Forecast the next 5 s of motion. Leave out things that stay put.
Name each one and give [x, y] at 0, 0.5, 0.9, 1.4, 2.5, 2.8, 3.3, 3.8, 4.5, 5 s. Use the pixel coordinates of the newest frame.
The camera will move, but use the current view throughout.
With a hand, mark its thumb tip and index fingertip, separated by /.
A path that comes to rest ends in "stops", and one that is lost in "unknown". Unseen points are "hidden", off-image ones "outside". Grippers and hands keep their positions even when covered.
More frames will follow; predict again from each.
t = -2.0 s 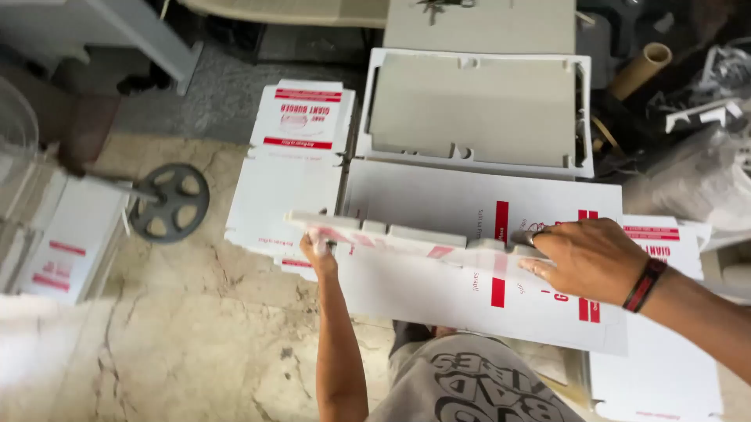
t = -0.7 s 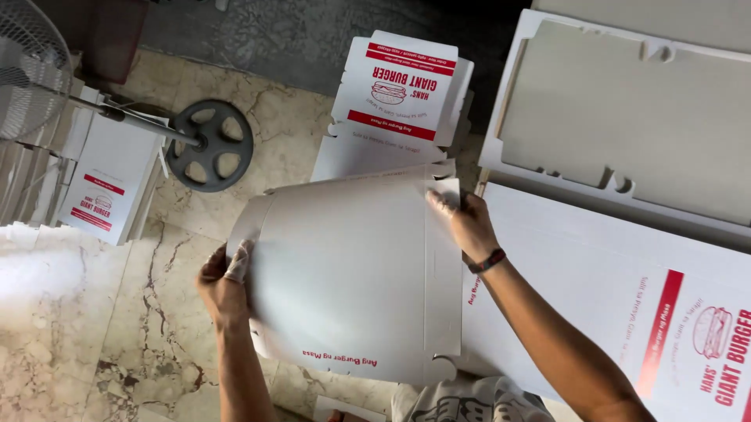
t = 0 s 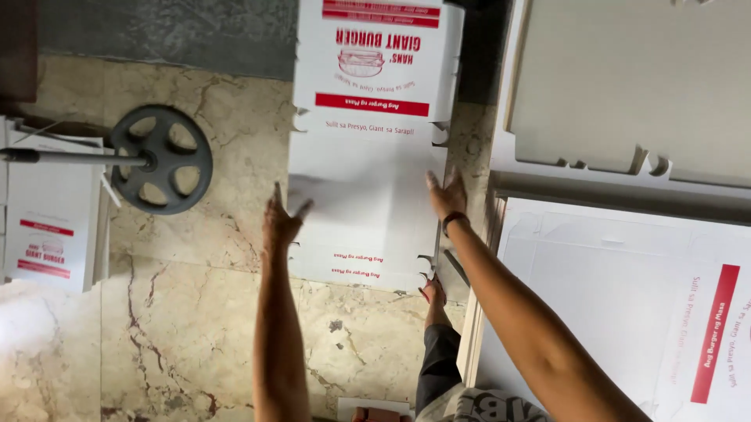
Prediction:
bundle of trimmed white burger box blanks: [368, 131] [369, 147] [368, 144] [369, 147] [369, 147] [369, 147] [360, 157] [364, 142] stops
bundle of printed burger box sheets with trim borders: [675, 322] [675, 322] [675, 322] [675, 322] [675, 322] [675, 322] [675, 322] [675, 322] [635, 299] [653, 302]
left hand: [314, 200]/[274, 181] [318, 217]/[289, 202] [321, 213]/[290, 200] [285, 96]/[282, 101] [288, 57]/[285, 50] [474, 73]/[458, 19] [464, 55]/[475, 13] [422, 107]/[413, 84] [524, 381]/[490, 366] [510, 389]/[490, 372]
right hand: [427, 169]/[455, 166] [413, 219]/[444, 204] [412, 218]/[444, 203] [579, 76]/[575, 59] [558, 37]/[569, 5] [559, 38]/[572, 5] [561, 43]/[574, 12] [575, 35]/[577, 20] outside outside

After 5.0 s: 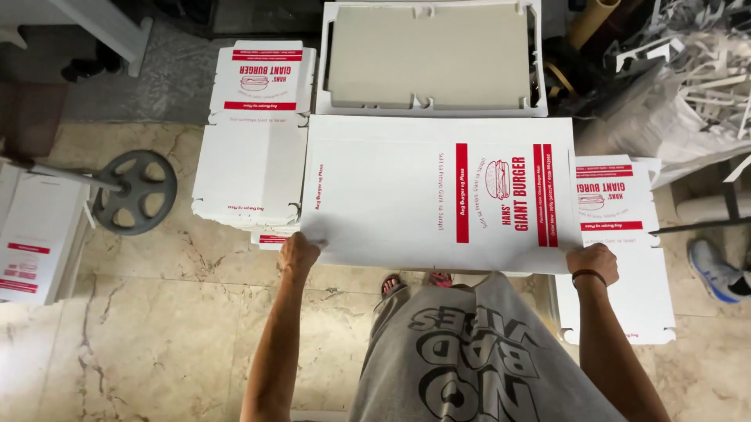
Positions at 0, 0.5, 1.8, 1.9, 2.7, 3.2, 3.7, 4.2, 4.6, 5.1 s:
bundle of printed burger box sheets with trim borders: [437, 193] [433, 194] [431, 197] [434, 197] [428, 179] [431, 221] [410, 228] [431, 222] [426, 218] [419, 233]
left hand: [319, 249]/[312, 246] [314, 249]/[311, 248] [324, 246]/[303, 245] [325, 247]/[304, 247] [308, 246]/[306, 236] [293, 255]/[284, 243] [444, 256]/[418, 227] [540, 270]/[529, 208] [534, 261]/[524, 207] [517, 180]/[521, 152]
right hand: [579, 256]/[584, 258] [576, 246]/[584, 247] [586, 241]/[594, 239] [604, 236]/[597, 234] [593, 165]/[586, 165] [564, 295]/[558, 293] [561, 296]/[554, 292] [568, 287]/[565, 304] [582, 290]/[561, 307] [563, 210]/[571, 238]

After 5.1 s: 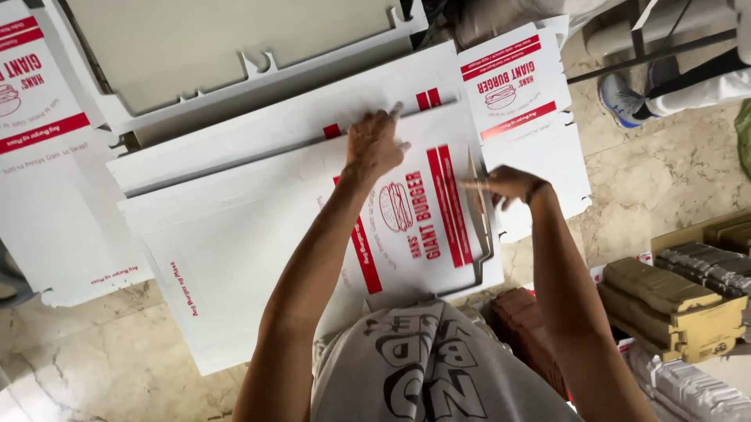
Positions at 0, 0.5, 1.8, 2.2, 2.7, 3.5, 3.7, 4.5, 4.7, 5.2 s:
bundle of printed burger box sheets with trim borders: [323, 240] [320, 242] [312, 245] [314, 241] [318, 244] [330, 244] [325, 240] [319, 225] [328, 228] [331, 220]
left hand: [407, 148]/[400, 108] [407, 200]/[438, 158] [440, 137]/[447, 119] [422, 193]/[434, 147] [409, 207]/[424, 168] [343, 232]/[339, 198] [340, 310]/[372, 285] [350, 300]/[389, 292] [375, 298]/[403, 287] [373, 283]/[404, 279]
right hand: [464, 181]/[479, 204] [468, 162]/[478, 186] [483, 108]/[474, 105] [455, 126]/[474, 136] [455, 145]/[491, 121] [404, 142]/[420, 111] [477, 220]/[491, 234] [379, 288]/[379, 296] [391, 286]/[392, 289] [390, 287]/[396, 282]

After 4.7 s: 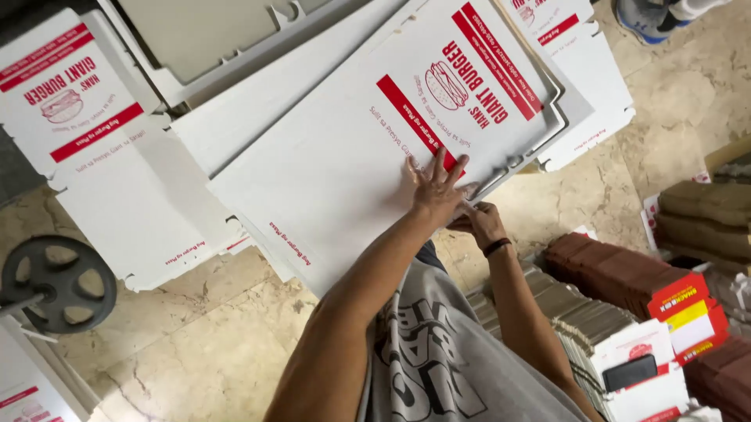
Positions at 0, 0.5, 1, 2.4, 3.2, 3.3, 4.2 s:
bundle of printed burger box sheets with trim borders: [385, 149] [385, 144] [384, 140] [389, 143] [400, 163] [405, 161] [389, 143]
left hand: [447, 201]/[472, 186] [441, 188]/[470, 180] [444, 195]/[475, 157] [427, 207]/[436, 153] [338, 275]/[349, 229] [331, 277]/[348, 231] [329, 207]/[332, 173]
right hand: [456, 199]/[456, 205] [454, 202]/[457, 200] [456, 199]/[457, 217] [453, 204]/[456, 227] [395, 264]/[399, 262] [368, 292]/[369, 290] [357, 290]/[352, 294]

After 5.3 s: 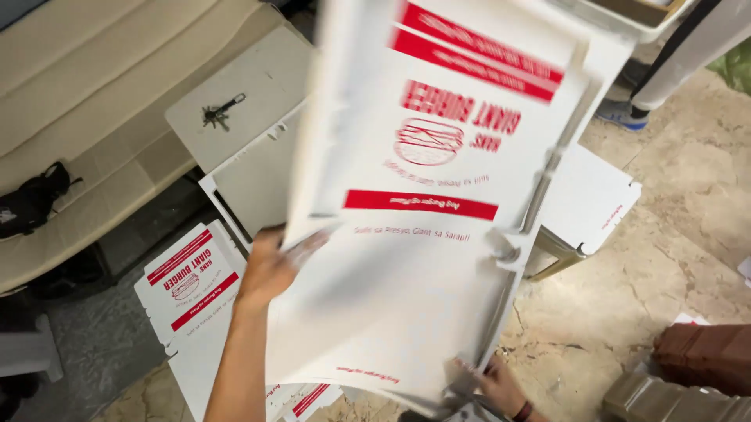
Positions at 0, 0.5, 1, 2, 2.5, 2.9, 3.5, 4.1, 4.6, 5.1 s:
bundle of printed burger box sheets with trim borders: [417, 229] [345, 279] [414, 264] [418, 281] [418, 284] [415, 281] [417, 277] [415, 272] [415, 273] [414, 267]
left hand: [324, 239]/[323, 229] [269, 376]/[266, 363] [408, 375]/[404, 372] [523, 233]/[492, 194] [509, 228]/[494, 193] [531, 243]/[515, 208] [542, 247]/[525, 212] [536, 246]/[517, 209] [538, 241]/[526, 210] [533, 228]/[524, 199]
right hand: [463, 362]/[459, 360] [481, 217]/[485, 203] [428, 169]/[423, 163] [508, 190]/[507, 190] [508, 183]/[518, 184] [544, 218]/[551, 223] [559, 237]/[555, 249] [553, 240]/[554, 254] [556, 230]/[553, 238] [561, 239]/[572, 239]

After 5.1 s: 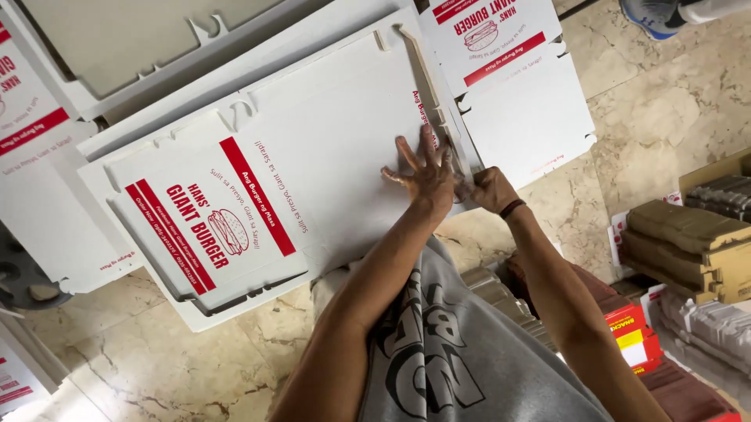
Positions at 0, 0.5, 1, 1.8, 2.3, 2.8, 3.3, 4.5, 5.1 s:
bundle of printed burger box sheets with trim borders: [291, 179] [288, 178] [289, 176] [288, 175] [289, 174] [295, 180] [295, 179] [311, 182] [293, 188]
left hand: [437, 185]/[446, 143] [434, 186]/[440, 141] [421, 195]/[439, 142] [425, 153]/[413, 124] [305, 253]/[315, 198] [325, 254]/[320, 197] [315, 248]/[326, 201] [284, 227]/[290, 203] [102, 199]/[101, 185]
right hand: [468, 191]/[478, 195] [475, 193]/[458, 197] [450, 182]/[442, 209] [461, 186]/[451, 196] [336, 252]/[338, 264] [342, 249]/[340, 276] [339, 251]/[339, 278] [353, 263]/[356, 268] [466, 173]/[467, 152]

